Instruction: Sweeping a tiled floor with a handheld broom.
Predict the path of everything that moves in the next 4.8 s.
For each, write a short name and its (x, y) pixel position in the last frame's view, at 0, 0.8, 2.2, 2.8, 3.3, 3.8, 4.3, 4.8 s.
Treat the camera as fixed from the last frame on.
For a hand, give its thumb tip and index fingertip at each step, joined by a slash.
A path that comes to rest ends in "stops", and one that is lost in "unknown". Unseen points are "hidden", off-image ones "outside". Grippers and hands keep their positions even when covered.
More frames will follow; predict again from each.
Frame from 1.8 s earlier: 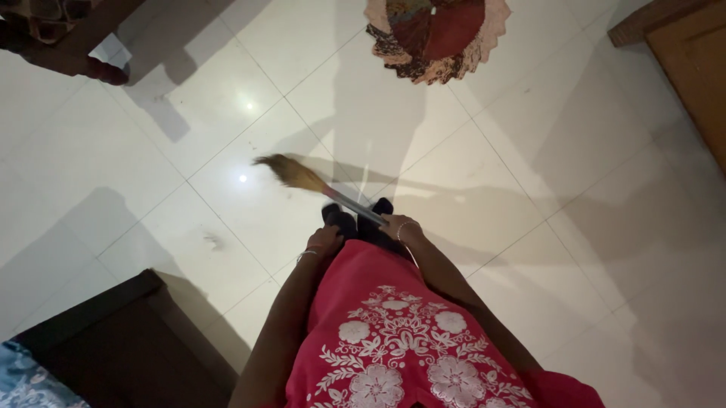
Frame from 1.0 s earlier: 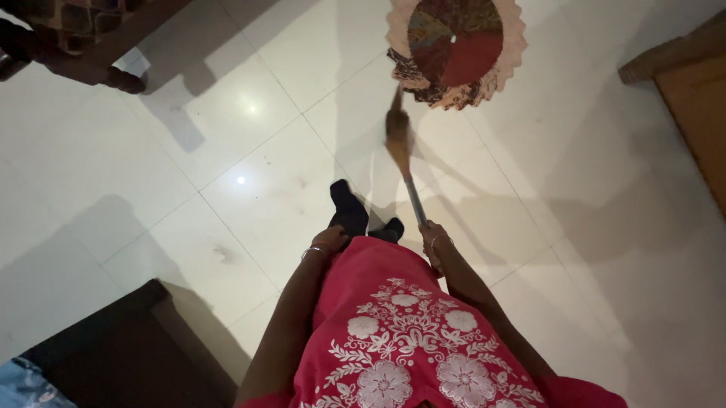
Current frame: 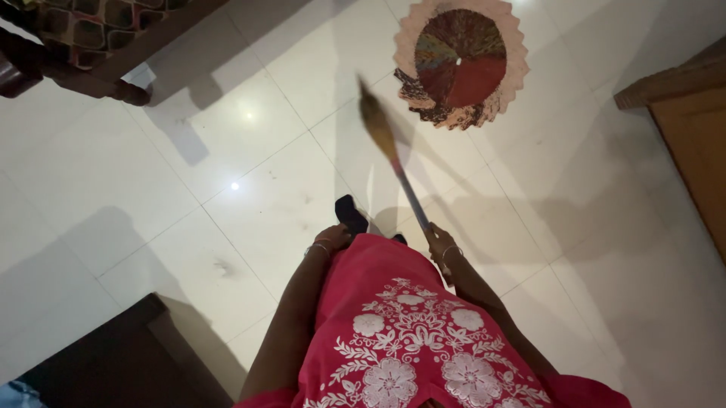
grass broom with grey handle: (400, 173) (322, 183) (314, 149) (374, 82) (328, 117) (326, 83) (329, 65) (281, 118)
left hand: (352, 235)/(348, 230) (332, 230)/(331, 225) (334, 194)/(329, 198) (343, 173)/(339, 174) (337, 174)/(337, 172) (328, 161)/(330, 162) (324, 161)/(326, 162) (333, 171)/(326, 171)
right hand: (423, 229)/(427, 222) (378, 216)/(380, 204) (377, 170)/(377, 164) (400, 122)/(398, 127) (373, 138)/(374, 134) (371, 126)/(372, 119) (358, 102)/(362, 109) (350, 137)/(349, 126)

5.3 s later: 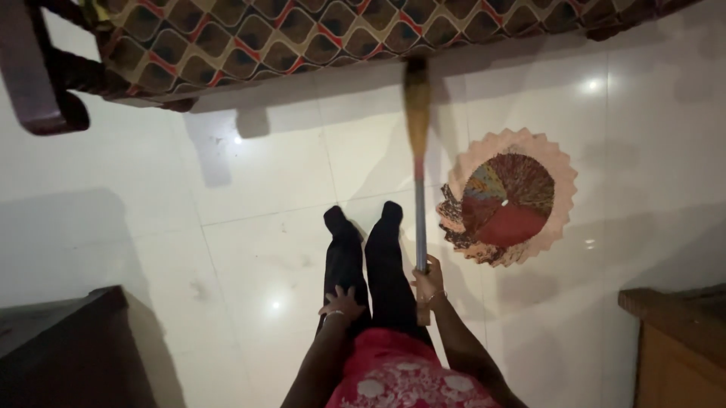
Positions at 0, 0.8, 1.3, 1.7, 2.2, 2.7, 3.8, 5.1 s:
grass broom with grey handle: (419, 179) (359, 171) (388, 160) (361, 160) (295, 193) (357, 151) (336, 128) (305, 162)
left hand: (364, 308)/(351, 287) (382, 306)/(352, 279) (378, 302)/(357, 290) (361, 292)/(347, 290) (340, 272)/(332, 270) (352, 247)/(345, 241) (353, 205)/(357, 206) (335, 220)/(339, 219)
right hand: (412, 269)/(422, 252) (390, 239)/(396, 216) (400, 218)/(408, 203) (381, 211)/(388, 191) (351, 233)/(350, 212) (365, 195)/(377, 184) (352, 175)/(360, 160) (359, 204)/(356, 184)

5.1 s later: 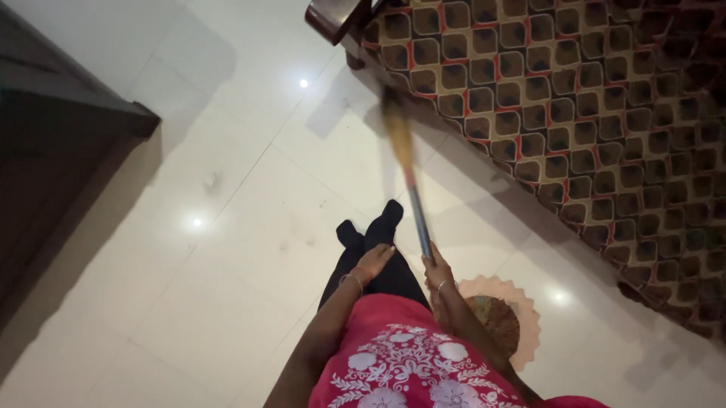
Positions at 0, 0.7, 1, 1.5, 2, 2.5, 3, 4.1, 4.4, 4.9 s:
grass broom with grey handle: (412, 190) (361, 203) (358, 194) (395, 189) (345, 160) (355, 131) (362, 123) (332, 169) (332, 181) (373, 241)
left hand: (393, 248)/(390, 247) (373, 269)/(367, 263) (363, 263)/(359, 256) (357, 253)/(353, 246) (361, 228)/(356, 224) (377, 202)/(368, 199) (382, 190)/(375, 191) (376, 192)/(377, 189) (385, 199)/(386, 193) (399, 220)/(407, 207)
right hand: (420, 254)/(428, 238) (385, 251)/(389, 233) (386, 251)/(391, 233) (398, 220)/(397, 220) (377, 201)/(378, 186) (376, 162)/(376, 164) (383, 157)/(383, 154) (370, 168)/(373, 174) (367, 178)/(373, 185) (402, 216)/(409, 219)

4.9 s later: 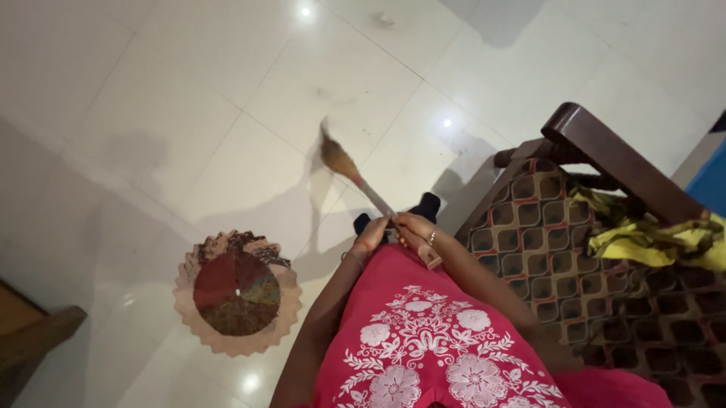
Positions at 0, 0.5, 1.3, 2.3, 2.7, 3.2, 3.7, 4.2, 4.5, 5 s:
grass broom with grey handle: (366, 189) (396, 198) (420, 158) (447, 130) (431, 112) (356, 150) (381, 148) (435, 108) (430, 96) (345, 121)
left hand: (388, 213)/(396, 221) (427, 228)/(427, 228) (430, 185)/(436, 190) (447, 180)/(444, 180) (420, 164)/(423, 167) (389, 168)/(399, 174) (407, 180)/(408, 175) (414, 173)/(414, 167) (410, 171)/(410, 163) (388, 166)/(387, 160)
right hand: (394, 215)/(390, 223) (421, 224)/(417, 224) (449, 185)/(446, 179) (461, 150)/(459, 165) (452, 137)/(440, 145) (389, 167)/(386, 158) (411, 172)/(407, 164) (441, 139)/(445, 134) (439, 130)/(441, 128) (387, 154)/(382, 137)

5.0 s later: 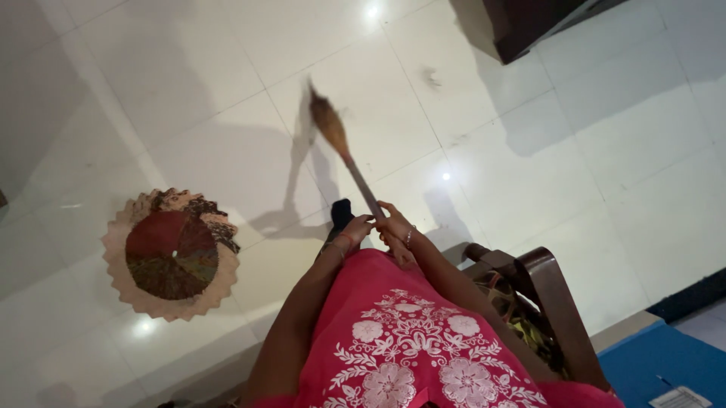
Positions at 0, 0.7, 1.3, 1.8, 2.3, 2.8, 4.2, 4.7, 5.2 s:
grass broom with grey handle: (354, 171) (386, 173) (433, 170) (351, 149) (332, 167) (389, 152) (334, 152) (385, 124) (436, 127)
left hand: (373, 225)/(374, 217) (361, 228)/(372, 220) (362, 221)/(371, 212) (359, 214)/(366, 211) (347, 212)/(353, 211) (349, 212)/(359, 207) (354, 199)/(361, 199) (363, 189)/(373, 190) (379, 173)/(390, 176)
right hand: (375, 221)/(380, 200) (394, 215)/(404, 203) (419, 209)/(427, 203) (368, 202)/(375, 185) (351, 202)/(355, 190) (387, 187)/(392, 183) (358, 190)/(356, 177) (390, 165)/(399, 158) (422, 160)/(429, 161)

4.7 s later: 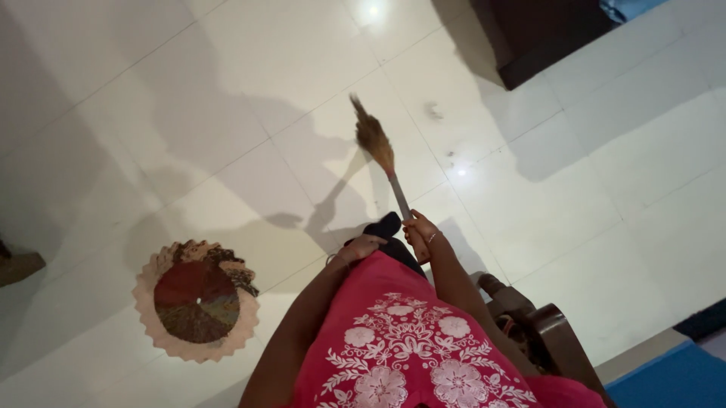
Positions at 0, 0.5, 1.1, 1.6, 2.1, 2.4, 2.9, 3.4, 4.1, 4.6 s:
grass broom with grey handle: (394, 180) (446, 177) (416, 128) (394, 137) (449, 150) (469, 146) (399, 99) (380, 100) (451, 125) (404, 77)
left hand: (377, 245)/(387, 243) (392, 230)/(402, 229) (388, 195)/(395, 191) (379, 187)/(389, 187) (383, 182)/(394, 183) (383, 181)/(394, 179) (374, 173)/(382, 172) (353, 164)/(362, 162) (374, 164)/(382, 163) (381, 157)/(387, 157)
right hand: (402, 223)/(411, 210) (434, 214)/(441, 209) (406, 176)/(421, 167) (397, 179)/(406, 172) (433, 182)/(437, 183) (439, 177)/(442, 180) (390, 154)/(406, 145) (378, 148)/(388, 139) (421, 149)/(434, 154) (401, 120)/(412, 115)

